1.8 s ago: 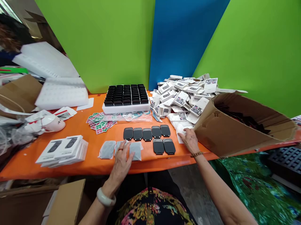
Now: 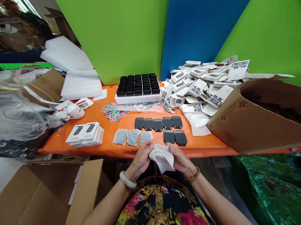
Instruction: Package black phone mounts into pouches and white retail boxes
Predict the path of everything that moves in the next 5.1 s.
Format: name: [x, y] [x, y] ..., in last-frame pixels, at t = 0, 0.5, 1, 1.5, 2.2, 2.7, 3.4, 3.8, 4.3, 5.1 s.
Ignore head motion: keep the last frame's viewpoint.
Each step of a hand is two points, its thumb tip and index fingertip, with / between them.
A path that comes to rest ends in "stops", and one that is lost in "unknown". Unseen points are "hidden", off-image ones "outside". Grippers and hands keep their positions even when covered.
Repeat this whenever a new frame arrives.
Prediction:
white translucent pouch: [162, 158] [155, 153] [158, 151] [159, 152] [161, 148] [163, 147] [158, 152] [162, 142] [158, 141] [159, 138]
black phone mount: [169, 136] [168, 137] [168, 137] [169, 138] [167, 142] [163, 150] hidden hidden hidden hidden
white translucent pouch: [201, 130] [201, 130] [201, 130] [201, 130] [201, 130] [201, 130] [201, 130] [201, 130] [201, 130] [173, 136]
left hand: [157, 144]/[152, 149] [155, 153]/[155, 156] [156, 153]/[154, 158] [156, 154]/[156, 158] [162, 149]/[163, 152] [156, 140]/[156, 140] [160, 150]/[157, 147] [159, 150]/[155, 146] [159, 153]/[155, 150] [169, 138]/[168, 141]
right hand: [169, 147]/[170, 152] [170, 141]/[170, 138] [169, 140]/[168, 131] [169, 139]/[170, 134] [165, 143]/[166, 140] [164, 141]/[165, 143] [159, 148]/[156, 140] [161, 136]/[163, 133] [163, 133]/[162, 129] [171, 150]/[170, 155]

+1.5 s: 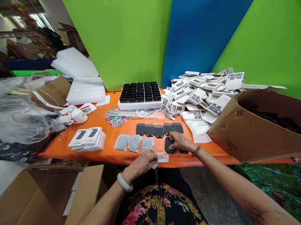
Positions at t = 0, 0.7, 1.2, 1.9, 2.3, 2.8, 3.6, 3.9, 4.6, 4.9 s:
white translucent pouch: [161, 158] [163, 155] [165, 153] [160, 159] [163, 148] [160, 147] [160, 144] stops
black phone mount: [170, 145] [168, 148] [165, 156] hidden hidden hidden hidden hidden hidden hidden
white translucent pouch: [202, 137] [202, 137] [202, 137] [202, 137] [202, 137] [202, 137] [174, 142] [164, 160] [167, 163] [168, 169]
left hand: [157, 161]/[157, 165] [164, 155]/[165, 158] [158, 146]/[158, 146] [162, 156]/[159, 153] [161, 157]/[156, 153] [161, 160]/[157, 156] [170, 144]/[170, 147] [166, 147]/[167, 149] [165, 152]/[157, 156] [168, 156]/[163, 160]
right hand: [170, 145]/[171, 140] [167, 149]/[167, 146] [166, 147]/[167, 149] [161, 154]/[158, 145] [163, 142]/[164, 139] [164, 140]/[164, 135] [173, 156]/[171, 162] [170, 147]/[174, 144] [174, 151]/[175, 158] [177, 155]/[178, 162]

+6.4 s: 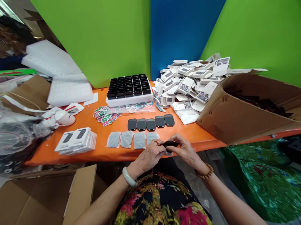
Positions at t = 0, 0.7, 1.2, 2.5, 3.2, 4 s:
white translucent pouch: [166, 152] [163, 159] [153, 162] [144, 156] [169, 144] [164, 138]
black phone mount: [170, 145] [167, 152] [153, 164] hidden hidden hidden
left hand: [164, 151]/[167, 156] [159, 158]/[163, 162] [148, 160]/[149, 163] [142, 149]/[142, 147] [170, 137]/[166, 138] [123, 140]/[118, 133]
right hand: [168, 145]/[172, 144] [166, 150]/[169, 148] [151, 164]/[152, 149] [144, 148]/[147, 141] [170, 142]/[170, 140] [166, 135]/[166, 130]

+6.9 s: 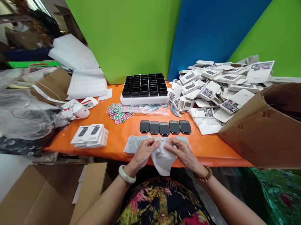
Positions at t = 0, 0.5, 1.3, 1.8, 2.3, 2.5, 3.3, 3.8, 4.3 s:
white translucent pouch: [163, 157] [157, 157] [132, 154] [138, 152] [150, 150] [152, 149] [148, 143] [138, 136] [134, 127]
black phone mount: [144, 126] [144, 126] [143, 128] [146, 127] [156, 137] [154, 140] [147, 147] hidden hidden
left hand: [161, 142]/[162, 143] [152, 141]/[153, 144] [132, 149]/[133, 150] [138, 146]/[139, 148] [151, 147]/[150, 150] [153, 144]/[150, 147] [149, 145]/[145, 139] [136, 131]/[135, 132] [132, 125]/[132, 124]
right hand: [165, 145]/[167, 149] [163, 143]/[160, 149] [145, 130]/[143, 122] [146, 126]/[151, 123] [154, 140]/[159, 137] [157, 141]/[159, 136] [149, 130]/[152, 135] [140, 130]/[138, 127] [146, 122]/[144, 118]

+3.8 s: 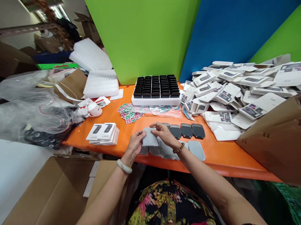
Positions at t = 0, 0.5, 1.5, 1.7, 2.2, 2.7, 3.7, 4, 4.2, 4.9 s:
white translucent pouch: [150, 137] [145, 127] stops
white translucent pouch: hidden [228, 132] [227, 136] [202, 146] [181, 159] [181, 161] [158, 151] [163, 150] [170, 154] [192, 153]
black phone mount: [166, 126] [166, 126] [166, 126] [166, 126] [166, 126] [166, 126] [164, 129] [169, 129] [175, 138] [188, 153]
left hand: [149, 131]/[147, 132] [143, 125]/[142, 124] [185, 135]/[181, 136] [196, 138]/[195, 143] [182, 143]/[180, 146] [173, 144]/[167, 149] [159, 146]/[160, 147] [162, 146]/[163, 147] [169, 147]/[170, 149] [182, 139]/[182, 137]
right hand: [152, 131]/[150, 127] [157, 123]/[156, 119] [221, 139]/[219, 142] [197, 157]/[195, 162] [187, 145]/[186, 147] [187, 147]/[182, 150] [166, 130]/[166, 124] [171, 128]/[175, 126] [175, 137]/[181, 136] [187, 139]/[186, 142]

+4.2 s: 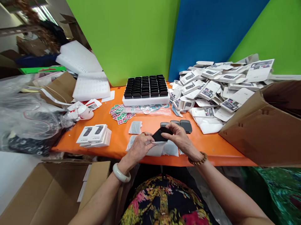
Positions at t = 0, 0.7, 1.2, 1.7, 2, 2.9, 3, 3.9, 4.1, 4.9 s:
white translucent pouch: [156, 149] [170, 145] [164, 142] [158, 142] [151, 125] [149, 127] stops
black phone mount: [161, 134] [171, 146] [164, 144] hidden hidden hidden hidden hidden hidden hidden
white translucent pouch: hidden hidden hidden hidden [209, 126] [208, 123] [208, 123] [175, 146] [173, 146] [174, 151]
left hand: [156, 144]/[157, 145] [165, 134]/[165, 132] [159, 143]/[159, 141] [153, 136]/[153, 136] [149, 137]/[145, 134] [158, 135]/[156, 133] [164, 136]/[162, 134] [175, 136]/[174, 135] [171, 135]/[172, 137] [169, 144]/[163, 141]
right hand: [161, 133]/[167, 132] [171, 134]/[171, 137] [170, 127]/[170, 128] [158, 138]/[159, 129] [154, 123]/[154, 119] [202, 124]/[202, 124] [206, 125]/[205, 126] [181, 140]/[184, 134] [181, 132]/[177, 133] [176, 142]/[175, 143]

